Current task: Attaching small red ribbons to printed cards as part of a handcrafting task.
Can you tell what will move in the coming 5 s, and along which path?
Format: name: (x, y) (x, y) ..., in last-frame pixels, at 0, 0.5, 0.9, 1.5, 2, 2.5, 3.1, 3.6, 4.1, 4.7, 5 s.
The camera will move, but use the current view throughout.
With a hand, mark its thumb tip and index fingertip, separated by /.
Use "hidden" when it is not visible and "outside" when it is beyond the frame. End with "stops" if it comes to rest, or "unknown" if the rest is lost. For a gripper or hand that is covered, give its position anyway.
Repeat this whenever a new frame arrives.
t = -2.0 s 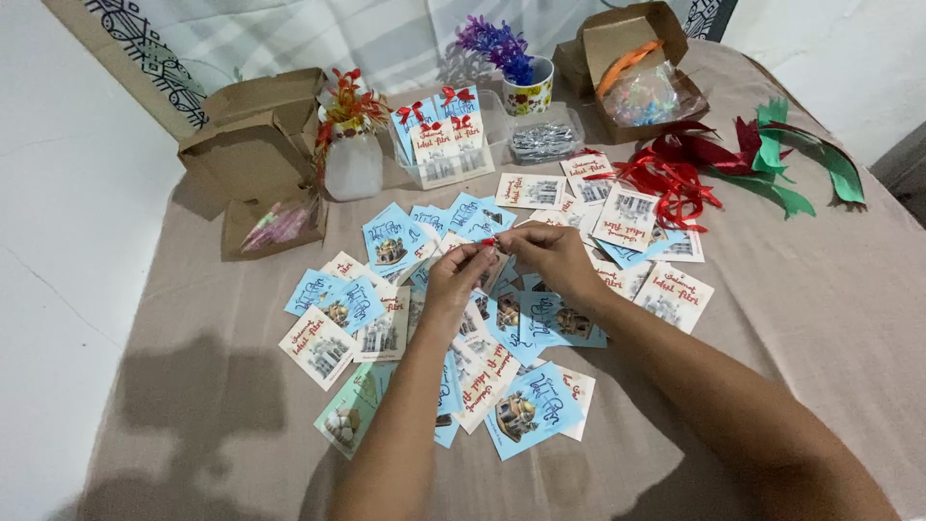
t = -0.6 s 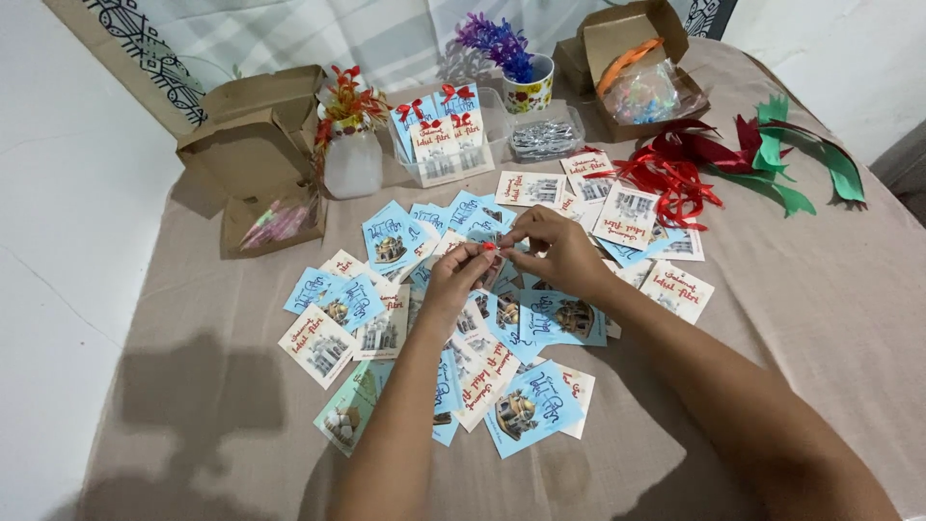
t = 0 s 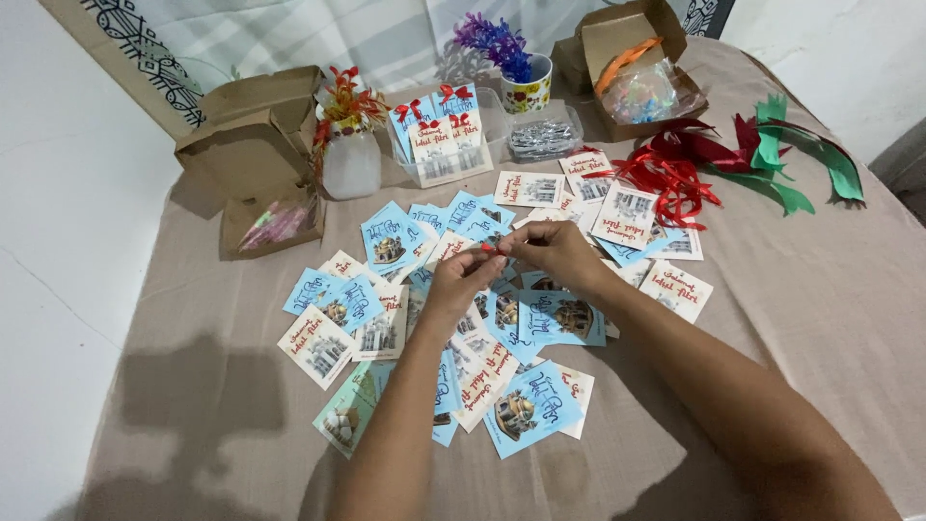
left hand: (505, 257)/(505, 262) (502, 258)/(503, 262) (500, 259)/(502, 261) (490, 246)/(498, 253) (495, 254)/(499, 255) (472, 240)/(489, 254) (477, 244)/(483, 247) (474, 241)/(484, 247) (481, 247)/(488, 244) (489, 252)/(489, 249) (489, 251)/(489, 249)
right hand: (504, 248)/(497, 248) (502, 246)/(502, 242) (504, 248)/(504, 243) (504, 244)/(503, 241) (500, 249)/(500, 243) (499, 251)/(495, 244) (499, 261)/(493, 252) (497, 265)/(490, 246) (496, 255)/(494, 248) stops

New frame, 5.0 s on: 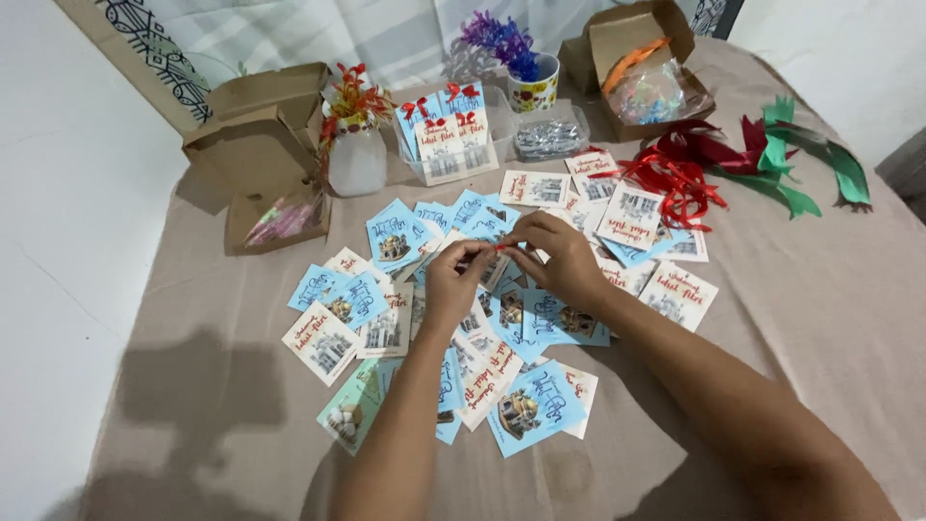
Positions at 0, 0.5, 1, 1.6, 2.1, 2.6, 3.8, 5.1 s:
small red ribbon bow: (501, 247) (504, 245) (506, 250) (544, 207) (546, 206) (546, 209) (519, 235) (520, 239)
blue printed greeting card: (567, 317) (567, 317) (567, 317) (567, 317) (576, 327) (578, 329) (505, 274) (505, 270)
left hand: (494, 250)/(494, 248) (489, 247)/(491, 246) (493, 249)/(495, 249) (549, 329)/(514, 296) (542, 328)/(531, 315) (560, 335)/(534, 309) (488, 233)/(493, 242) (485, 242)/(492, 237)
right hand: (503, 248)/(500, 240) (503, 249)/(500, 238) (506, 250)/(502, 239) (538, 214)/(538, 209) (540, 212)/(541, 208) (539, 212)/(538, 206) (509, 244)/(511, 238) (505, 251)/(502, 238)

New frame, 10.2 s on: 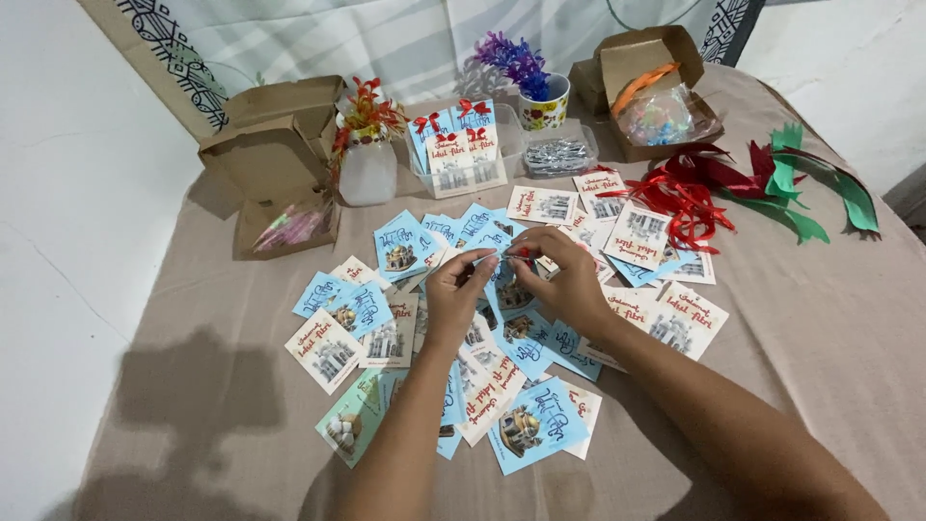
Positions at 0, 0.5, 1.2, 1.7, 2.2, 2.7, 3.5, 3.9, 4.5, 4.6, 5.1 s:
small red ribbon bow: (528, 253) (529, 256) (520, 251) (516, 255) (508, 252) (504, 263) (510, 251) (511, 249) (507, 267) (507, 267) (504, 258)

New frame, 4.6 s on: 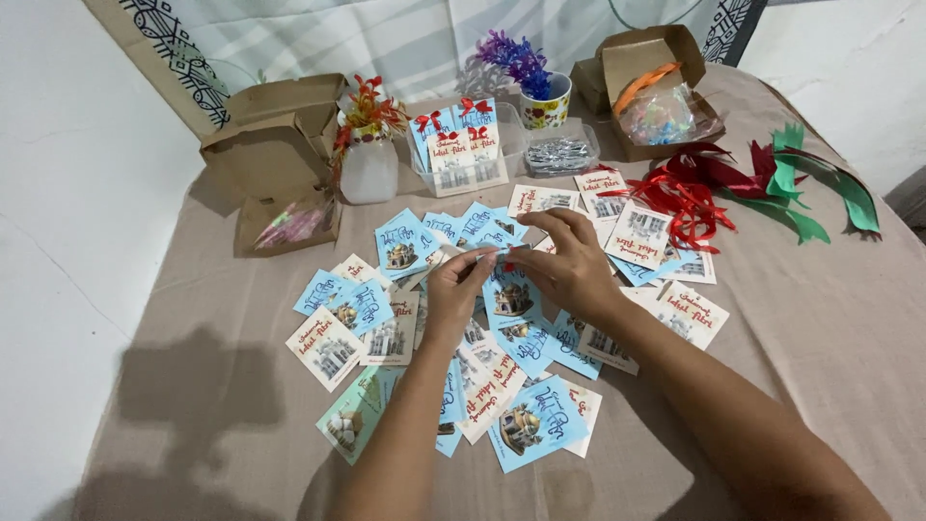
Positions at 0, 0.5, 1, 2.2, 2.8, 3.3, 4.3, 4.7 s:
blue printed greeting card: (509, 292) (517, 291) (518, 292) (525, 285) stops
left hand: (494, 254)/(497, 246) (495, 255)/(499, 249) (497, 256)/(503, 248) (507, 266)/(504, 252) (512, 272)/(506, 255) (509, 273)/(505, 256) (497, 258)/(500, 252) (506, 266)/(504, 255)

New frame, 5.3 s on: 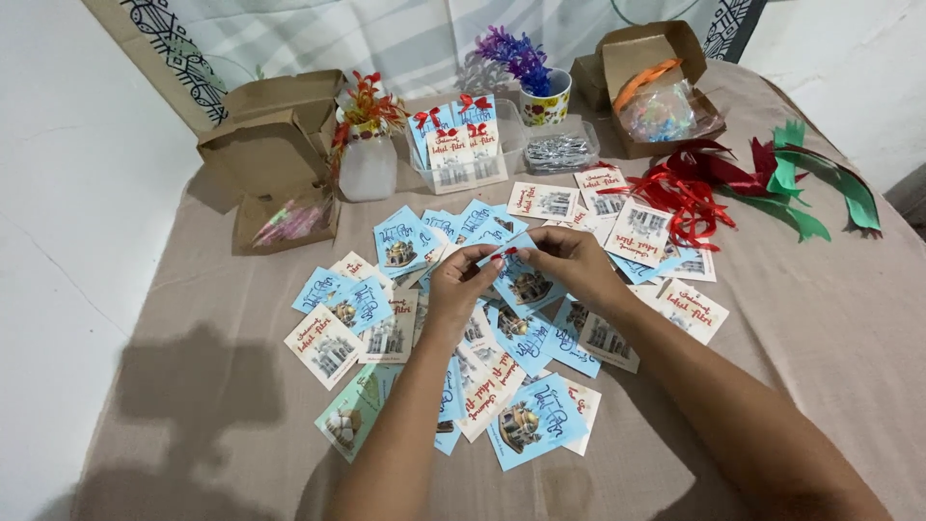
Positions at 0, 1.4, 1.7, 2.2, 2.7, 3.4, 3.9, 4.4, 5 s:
right hand: (516, 253)/(509, 246) (517, 253)/(518, 248) (515, 257)/(518, 253) (519, 265)/(520, 261) (520, 274)/(524, 270) (512, 260)/(511, 250) (515, 258)/(514, 257) (518, 256)/(518, 261) (517, 248)/(517, 255)

